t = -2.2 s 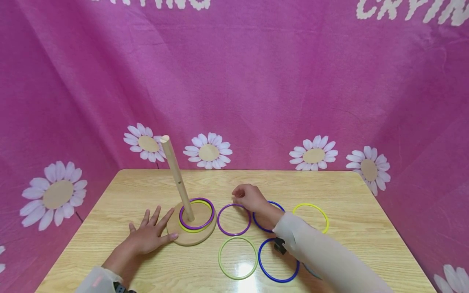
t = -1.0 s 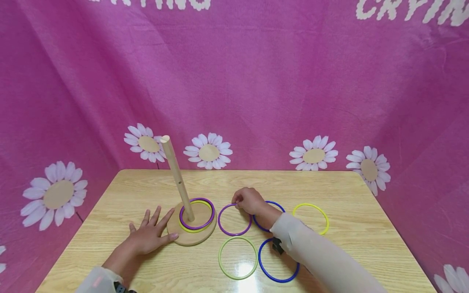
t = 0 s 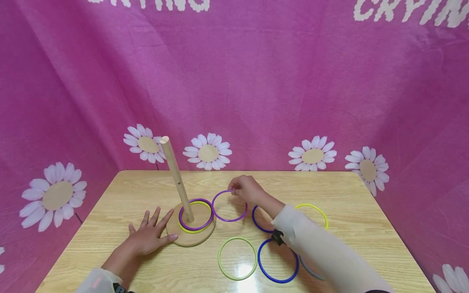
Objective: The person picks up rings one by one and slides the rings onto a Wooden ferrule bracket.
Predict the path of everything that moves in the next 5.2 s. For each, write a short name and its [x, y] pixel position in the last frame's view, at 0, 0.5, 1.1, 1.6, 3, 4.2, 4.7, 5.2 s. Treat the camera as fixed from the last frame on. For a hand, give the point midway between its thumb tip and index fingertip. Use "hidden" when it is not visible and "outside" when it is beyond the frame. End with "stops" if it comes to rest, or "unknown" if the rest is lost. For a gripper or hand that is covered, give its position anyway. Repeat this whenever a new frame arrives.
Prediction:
purple plastic ring: [229, 206] [219, 187] [204, 158] [183, 143] [193, 194] [196, 214] stops
right hand: [234, 190] [226, 172] [214, 143] [199, 129] [205, 178] [211, 199] [211, 199] [221, 197]

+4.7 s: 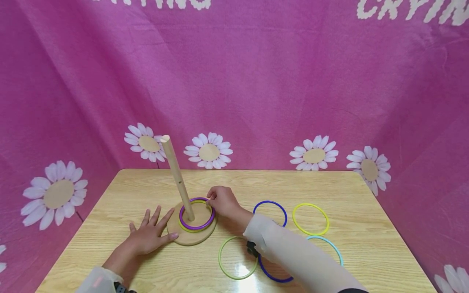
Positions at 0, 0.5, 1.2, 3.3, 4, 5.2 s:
dark blue plastic ring: [270, 216] [270, 216] [270, 216] [269, 216] [260, 210] [206, 163]
right hand: [212, 198] [222, 196] [253, 195] [268, 200] [263, 195] [218, 149]

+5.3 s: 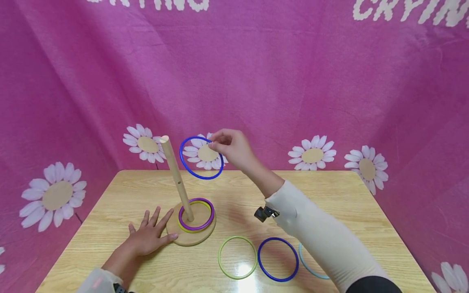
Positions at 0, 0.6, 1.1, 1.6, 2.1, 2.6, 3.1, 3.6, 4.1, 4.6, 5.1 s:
dark blue plastic ring: [202, 158] [178, 147] [181, 164] [189, 182] [195, 200] [197, 210] stops
right hand: [213, 144] [196, 134] [198, 149] [203, 167] [209, 184] [213, 196] [213, 198] [213, 196] [223, 191] [240, 192] [267, 193]

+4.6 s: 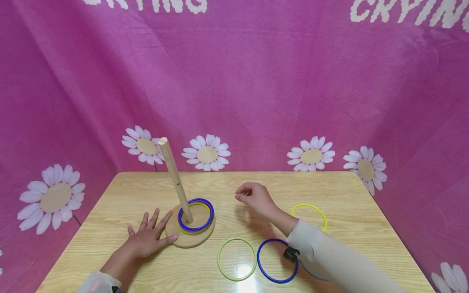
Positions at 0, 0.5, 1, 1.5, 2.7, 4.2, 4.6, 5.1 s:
yellow plastic ring: [309, 221] [309, 221] [309, 221] [309, 221] [304, 216] [257, 188] [232, 171] [205, 154]
right hand: [239, 193] [267, 194] [294, 195] [303, 200] [304, 201] [265, 176] [243, 159] [220, 141]

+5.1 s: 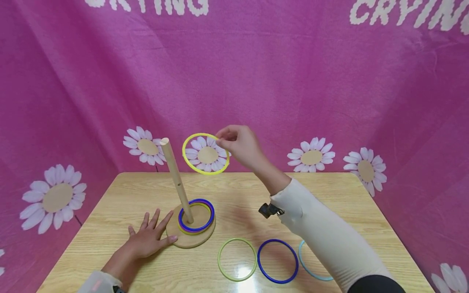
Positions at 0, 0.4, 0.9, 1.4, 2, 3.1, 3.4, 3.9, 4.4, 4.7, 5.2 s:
yellow plastic ring: [206, 154] [185, 146] [182, 159] [186, 175] [192, 192] [197, 212] stops
right hand: [220, 142] [203, 133] [198, 144] [203, 160] [207, 177] [213, 198] [213, 199] [215, 198] [224, 209] [230, 222] [236, 235]

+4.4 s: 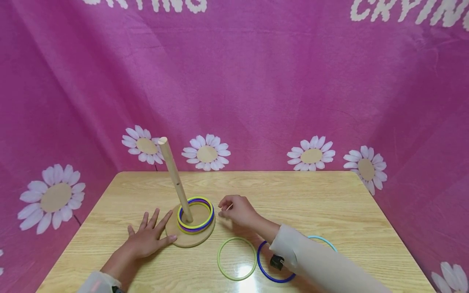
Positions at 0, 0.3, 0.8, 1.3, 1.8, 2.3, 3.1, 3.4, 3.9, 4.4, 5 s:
light green plastic ring: [237, 259] [237, 259] [237, 259] [237, 258] [237, 257] [235, 255] [217, 225] [206, 210] [187, 181] [172, 153] [184, 168]
right hand: [223, 208] [229, 221] [236, 234] [237, 235] [237, 234] [236, 233] [224, 204] [214, 189] [201, 160] [194, 137] [202, 154]

